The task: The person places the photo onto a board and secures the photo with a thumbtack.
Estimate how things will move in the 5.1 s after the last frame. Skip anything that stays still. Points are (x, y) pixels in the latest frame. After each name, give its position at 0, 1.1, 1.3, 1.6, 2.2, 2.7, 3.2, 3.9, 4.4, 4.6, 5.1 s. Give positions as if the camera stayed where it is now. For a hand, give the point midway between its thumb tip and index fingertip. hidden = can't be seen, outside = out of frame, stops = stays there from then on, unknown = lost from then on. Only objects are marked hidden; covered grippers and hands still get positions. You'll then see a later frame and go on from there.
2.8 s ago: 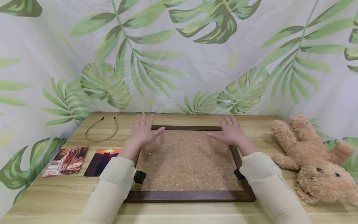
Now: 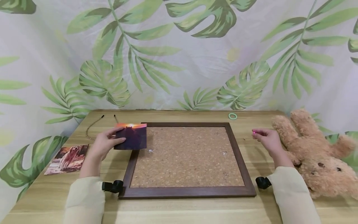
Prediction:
sunset mountain photo: (131, 136) (203, 132) (210, 135) (213, 137) (214, 138) (214, 138) (214, 138) hidden hidden hidden hidden
pink thumbtack: (254, 133) (235, 117) (234, 118) (233, 120) (224, 125) (220, 129) (220, 129) (213, 128) stops
left hand: (119, 131) (190, 127) (197, 129) (200, 132) (201, 134) stops
right hand: (244, 131) (227, 117) (226, 118) (225, 120) (216, 125) (212, 128) (212, 127) (206, 127) stops

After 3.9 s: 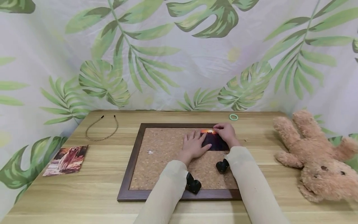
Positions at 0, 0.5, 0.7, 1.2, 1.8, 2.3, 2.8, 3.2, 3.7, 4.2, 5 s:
right hand: (207, 128) (207, 129) (206, 129) (207, 129) (206, 130) (206, 131) (207, 129) (206, 130) (207, 125) (215, 119) (242, 128)

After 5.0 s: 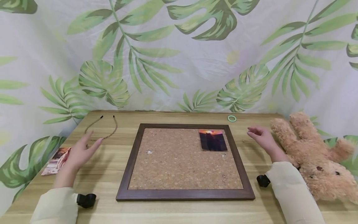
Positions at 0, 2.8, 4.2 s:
dog photo: (57, 161) (84, 144) (156, 138)
small pale thumbtack: (244, 141) (245, 131) (185, 128)
left hand: (92, 134) (70, 142) (141, 136)
right hand: (240, 129) (237, 131) (178, 128)

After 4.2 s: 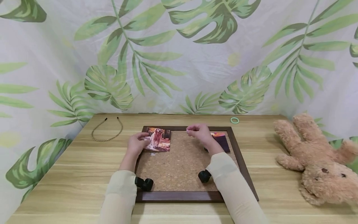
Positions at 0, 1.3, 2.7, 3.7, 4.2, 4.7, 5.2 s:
small pale thumbtack: (187, 130) (167, 142) (168, 143) (159, 132) stops
right hand: (181, 130) (161, 143) (161, 142) (153, 132) stops

